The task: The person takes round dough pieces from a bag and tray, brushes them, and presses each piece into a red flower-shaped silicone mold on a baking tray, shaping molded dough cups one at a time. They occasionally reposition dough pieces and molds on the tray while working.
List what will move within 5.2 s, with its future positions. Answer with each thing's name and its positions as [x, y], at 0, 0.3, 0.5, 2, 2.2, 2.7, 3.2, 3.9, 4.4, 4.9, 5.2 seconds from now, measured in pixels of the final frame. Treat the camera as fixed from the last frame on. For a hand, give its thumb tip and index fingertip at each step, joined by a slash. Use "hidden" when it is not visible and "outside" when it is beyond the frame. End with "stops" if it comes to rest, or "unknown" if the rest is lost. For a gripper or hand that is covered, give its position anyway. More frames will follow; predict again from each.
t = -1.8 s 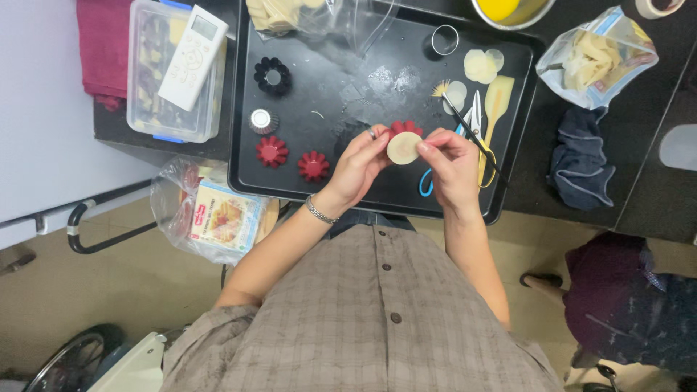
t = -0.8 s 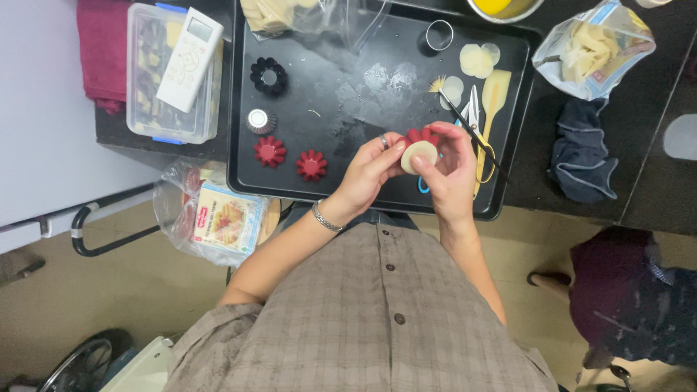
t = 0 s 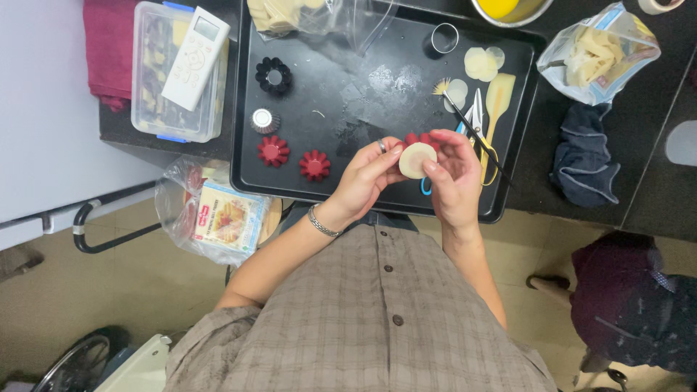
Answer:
red flower-shaped mold: [420, 146] [419, 150] [418, 152] [407, 150] [404, 149] [319, 154] [277, 164] [357, 119] [394, 139] stops
red flower mold with black interior: [273, 75] [273, 75] [273, 75] [273, 75] [273, 75] [273, 75] [277, 74] [413, 141] [418, 153] [395, 150] [397, 148]
round dough piece: [417, 160] [418, 164] [417, 167] [407, 163] [404, 162] [321, 165] [280, 168] [360, 127] [399, 144] [390, 140] [389, 140]
left hand: [395, 147]/[406, 152] [396, 151]/[408, 155] [395, 153]/[408, 158] [383, 148]/[394, 155] [380, 147]/[392, 155] [322, 164]/[313, 157] [264, 166]/[268, 166] [337, 119]/[348, 121] [374, 128]/[390, 131] [369, 131]/[389, 138] [368, 133]/[388, 137]
right hand: [426, 163]/[436, 133] [420, 168]/[432, 138] [422, 168]/[431, 140] [437, 162]/[423, 140] [410, 163]/[418, 136] [310, 110]/[311, 82] [298, 95]/[281, 57] [445, 132]/[412, 131] [400, 172]/[436, 153] [386, 166]/[411, 145] [385, 165]/[417, 143]

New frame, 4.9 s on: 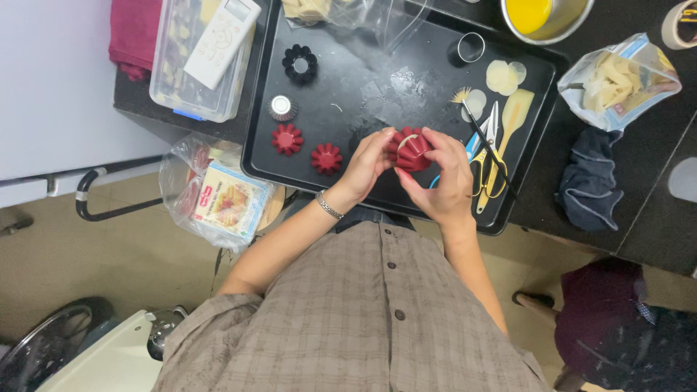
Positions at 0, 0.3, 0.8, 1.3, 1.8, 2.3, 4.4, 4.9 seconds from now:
red flower mold with black interior: [414, 152] [415, 151] [411, 150] [416, 198] [363, 141] [343, 102] [336, 105] [336, 105]
clear zip bag of dough rounds: [346, 14] [346, 14] [346, 14] [346, 14] [346, 14] outside hidden outside
left hand: [385, 131]/[404, 140] [384, 132]/[403, 138] [397, 143]/[406, 148] [403, 220]/[407, 190] [368, 156]/[369, 143] [352, 108]/[343, 95] unknown
right hand: [399, 168]/[429, 149] [398, 166]/[434, 148] [395, 165]/[429, 146] [417, 218]/[428, 204] [387, 159]/[386, 126] [352, 4]/outside outside outside

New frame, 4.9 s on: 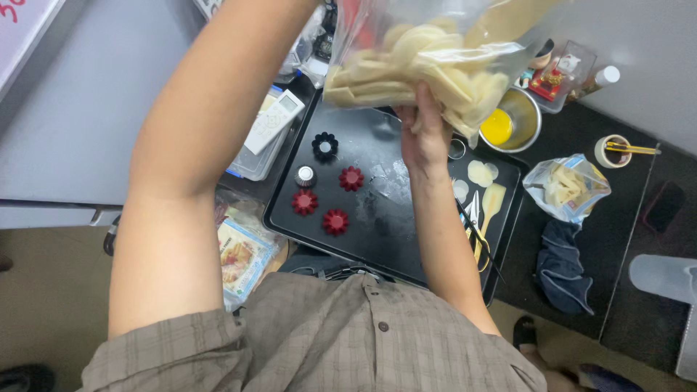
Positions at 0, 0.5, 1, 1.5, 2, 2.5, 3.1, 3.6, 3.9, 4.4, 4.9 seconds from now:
clear zip bag of dough rounds: [425, 60] [422, 93] [398, 116] [388, 122] [400, 117] [410, 130] [396, 128] [391, 128] [389, 126] [387, 127] [390, 143]
right hand: [425, 88]/[428, 74] [456, 125]/[466, 121] [436, 82]/[440, 91] [426, 98]/[427, 109] [447, 86]/[448, 96] [447, 103]/[447, 107] [403, 100]/[404, 90] [405, 130]/[399, 118] [415, 111]/[409, 109] [377, 147]/[376, 141] [419, 152]/[421, 145]

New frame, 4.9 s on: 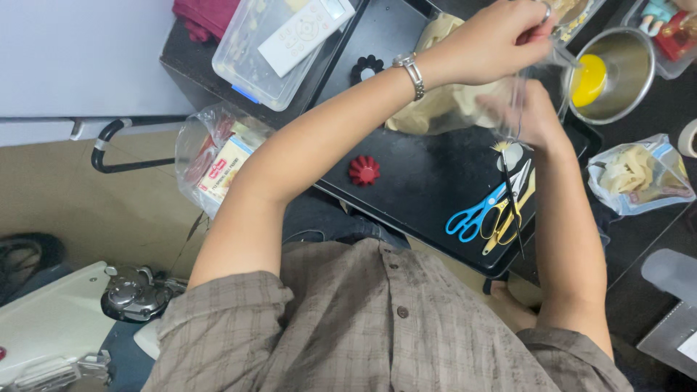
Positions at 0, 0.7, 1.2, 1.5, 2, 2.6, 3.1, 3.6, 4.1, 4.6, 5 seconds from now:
clear zip bag of dough rounds: [457, 93] [457, 92] [462, 80] [462, 86] [468, 83] [457, 86] [461, 89] [475, 89] [467, 81] [462, 82] [469, 82]
small stack of dough rounds: hidden [560, 80] [426, 167] stops
round dough piece: hidden hidden hidden hidden hidden hidden hidden hidden hidden [443, 78] [471, 75]
left hand: [546, 44]/[527, 41] [519, 36]/[498, 36] [539, 80]/[522, 74] [557, 151]/[550, 146] [549, 148]/[541, 144] [547, 158]/[537, 152] [505, 21]/[490, 30] [492, 65]/[475, 60] [414, 77]/[419, 60] [398, 73]/[405, 55] [444, 71]/[442, 61]
right hand: [480, 101]/[485, 90] [563, 84]/[571, 63] [542, 108]/[537, 111] [433, 62]/[450, 45] [502, 57]/[488, 65] [460, 93]/[462, 78] [452, 76]/[453, 66] [449, 96]/[450, 63] [430, 100]/[446, 103] [450, 80]/[454, 70] [483, 61]/[485, 64]

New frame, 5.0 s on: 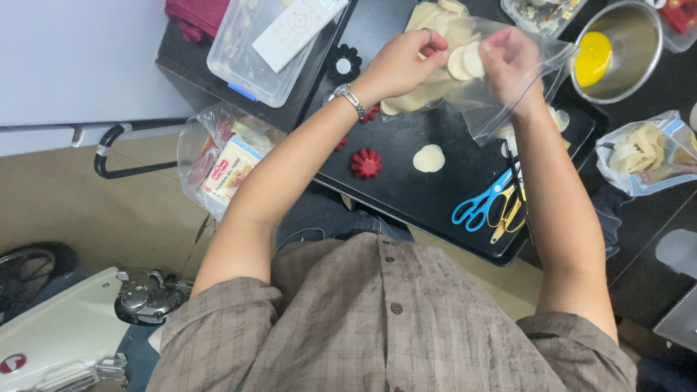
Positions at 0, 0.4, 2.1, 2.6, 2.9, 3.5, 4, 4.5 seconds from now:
clear zip bag of dough rounds: [468, 68] [469, 69] [464, 54] [491, 60] [495, 64] [482, 69] [472, 70] [467, 74]
round dough piece: [470, 60] [478, 52] [441, 175] stops
right hand: [482, 45]/[484, 48] [489, 36]/[483, 44] [562, 9]/[570, 19] [536, 38]/[540, 47] [532, 55]/[533, 60] [524, 54]/[549, 24] [507, 23]/[514, 20] [517, 48]/[525, 51]

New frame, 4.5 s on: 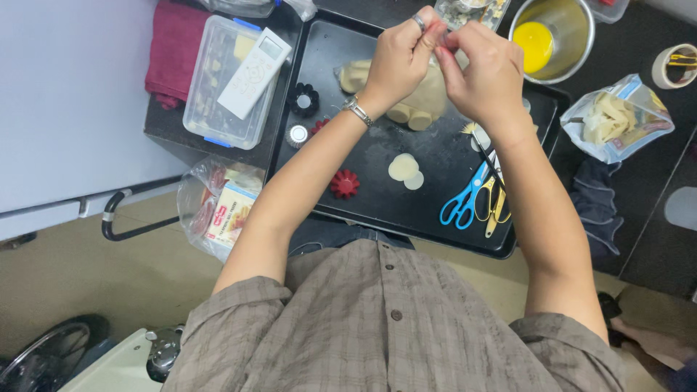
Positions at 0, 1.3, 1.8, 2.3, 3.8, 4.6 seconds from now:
clear zip bag of dough rounds: [408, 85] [416, 68] hidden hidden hidden hidden
round dough piece: [414, 180] [414, 180] [414, 180] [414, 180] [422, 152] [421, 150]
round dough piece: hidden hidden hidden hidden [397, 139] [375, 136]
left hand: [440, 21]/[434, 29] outside/[427, 7] unknown
right hand: [445, 54]/[452, 54] [476, 16]/[486, 3] unknown

